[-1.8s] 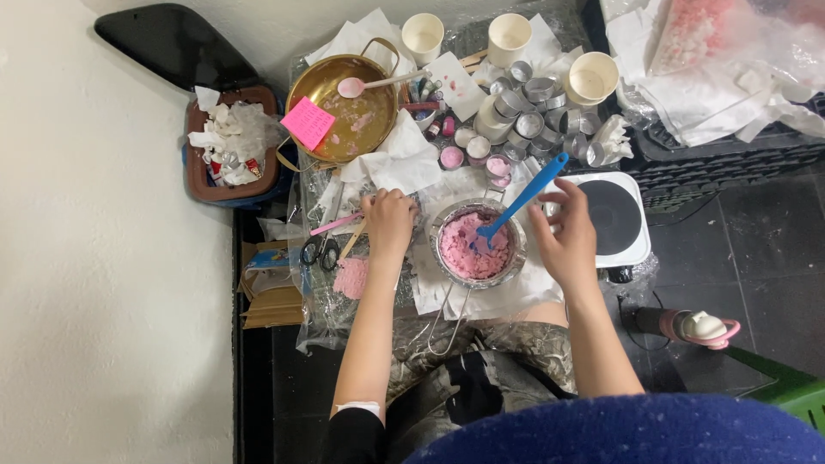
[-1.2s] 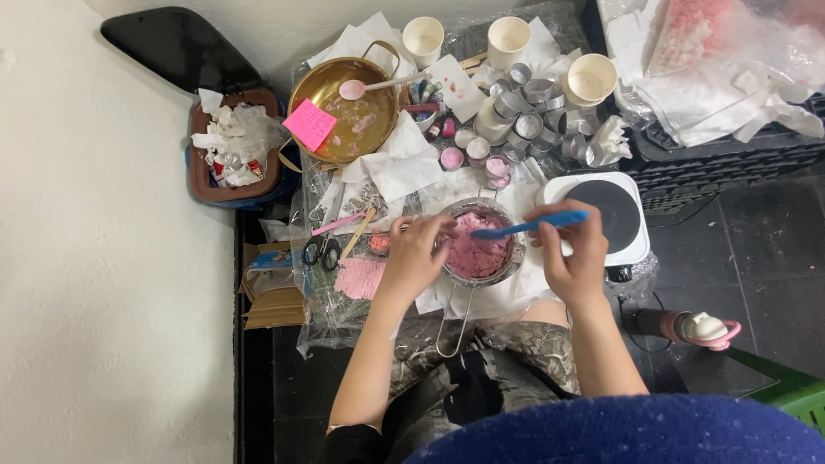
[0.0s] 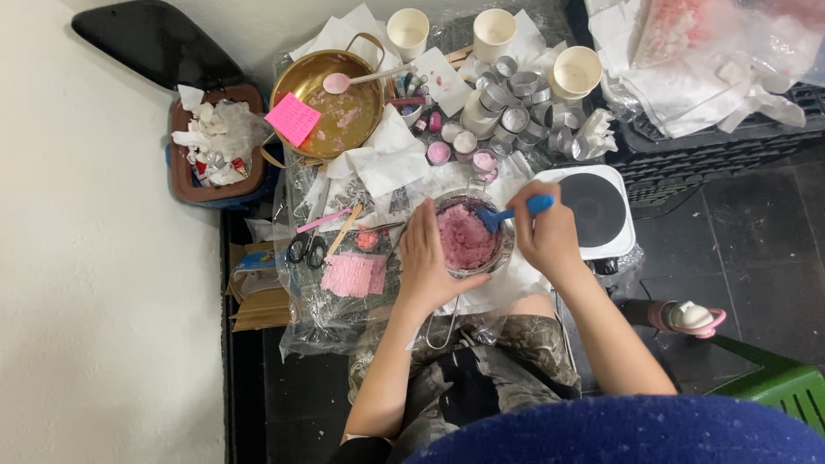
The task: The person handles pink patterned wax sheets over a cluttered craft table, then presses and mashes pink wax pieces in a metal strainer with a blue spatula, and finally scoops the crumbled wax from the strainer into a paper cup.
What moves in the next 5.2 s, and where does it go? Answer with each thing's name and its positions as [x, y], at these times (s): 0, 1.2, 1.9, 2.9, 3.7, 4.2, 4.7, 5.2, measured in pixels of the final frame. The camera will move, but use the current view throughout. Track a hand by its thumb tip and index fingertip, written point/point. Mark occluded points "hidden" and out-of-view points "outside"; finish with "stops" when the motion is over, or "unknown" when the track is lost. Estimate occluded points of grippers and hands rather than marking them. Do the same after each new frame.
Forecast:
blue spatula: [513, 211] [482, 245] [503, 241] [516, 232] [515, 227] [492, 237] [530, 218] [517, 216]
right hand: [513, 207]/[516, 201] [486, 252]/[481, 247] [510, 241]/[510, 241] [530, 227]/[527, 226] [524, 213]/[531, 206] [490, 232]/[500, 222] [545, 213]/[545, 202] [522, 221]/[528, 213]

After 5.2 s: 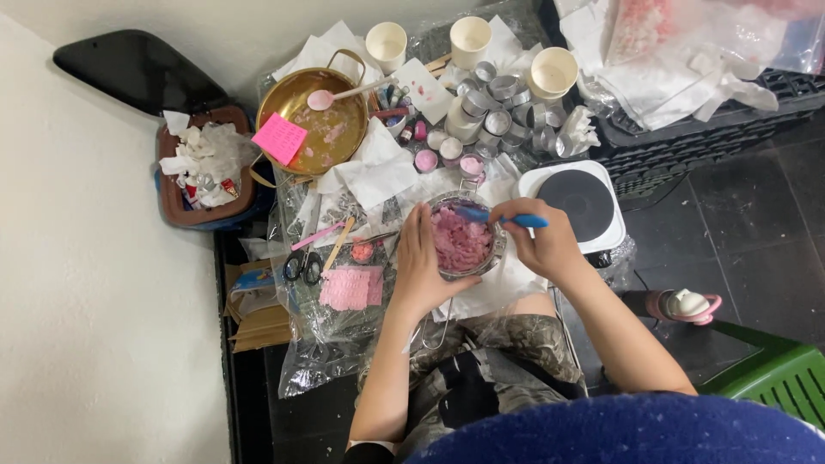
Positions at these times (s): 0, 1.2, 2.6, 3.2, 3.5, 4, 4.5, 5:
blue spatula: [500, 217] [490, 229] [480, 222] [479, 223] [503, 220] [479, 224] stops
right hand: [505, 221]/[509, 213] [494, 199]/[497, 209] [472, 197]/[481, 206] [479, 201]/[486, 208] [507, 197]/[510, 206] [476, 204]/[485, 213] [484, 195]/[489, 205] [474, 200]/[486, 210]

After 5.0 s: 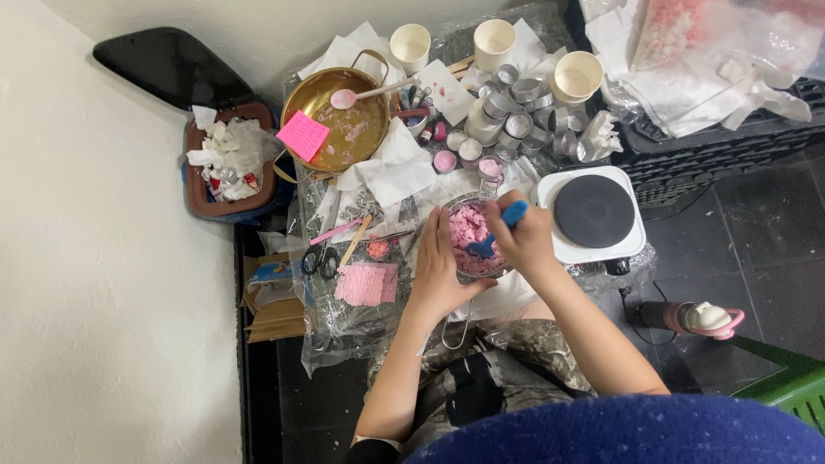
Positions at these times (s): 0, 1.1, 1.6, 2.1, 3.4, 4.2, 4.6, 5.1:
blue spatula: [496, 231] [511, 218] [506, 219] [516, 220] [535, 260] [526, 236] [512, 232] [530, 233]
left hand: [494, 285]/[442, 210] [492, 285]/[442, 212] [492, 284]/[442, 210] [488, 287]/[437, 210] [497, 277]/[450, 191] stops
right hand: [489, 205]/[501, 215] [506, 188]/[512, 201] [507, 197]/[511, 212] [519, 196]/[521, 203] [561, 236]/[542, 254] [535, 212]/[521, 235] [512, 207]/[504, 226] [541, 209]/[529, 239]

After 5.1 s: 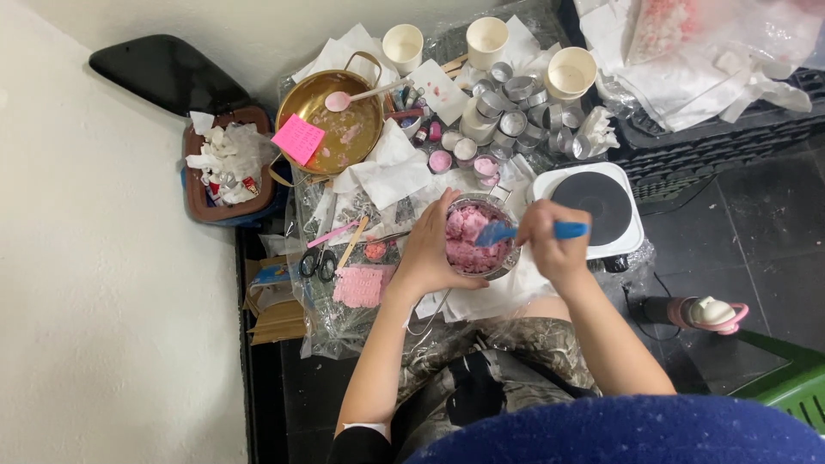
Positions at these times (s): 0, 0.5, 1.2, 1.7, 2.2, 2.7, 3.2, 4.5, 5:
blue spatula: [530, 232] [520, 230] [525, 233] [530, 237] [513, 223] [507, 230] [502, 233] [504, 226] [503, 226]
right hand: [540, 207]/[529, 238] [531, 204]/[522, 236] [523, 230]/[528, 231] [548, 207]/[531, 233] [512, 193]/[509, 215] [500, 209]/[504, 226] [491, 218]/[500, 228] [505, 208]/[499, 227] [501, 205]/[500, 225]

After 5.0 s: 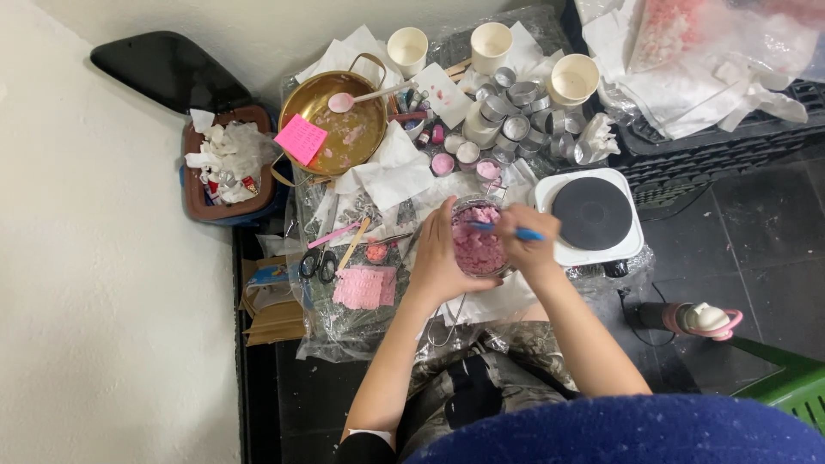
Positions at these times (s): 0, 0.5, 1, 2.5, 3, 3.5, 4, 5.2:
blue spatula: [505, 231] [487, 231] [493, 216] [506, 221] [529, 223] [538, 240] [528, 240] [499, 235]
right hand: [504, 210]/[502, 230] [485, 205]/[480, 225] [488, 182]/[489, 208] [487, 236]/[498, 226] [522, 219]/[531, 213] [529, 219]/[533, 237] [534, 213]/[528, 230] [490, 212]/[492, 227]

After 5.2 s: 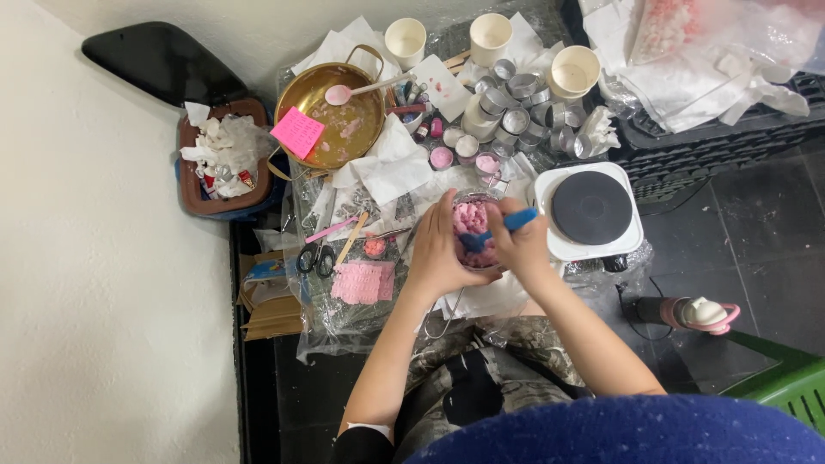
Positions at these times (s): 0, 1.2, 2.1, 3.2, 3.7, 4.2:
blue spatula: [499, 229] [507, 229] [530, 214] [536, 263] [523, 260] [557, 237]
right hand: [489, 206]/[492, 221] [503, 210]/[501, 223] [523, 193]/[520, 205] [524, 246]/[523, 250] [516, 250]/[511, 260] [587, 217]/[556, 235]

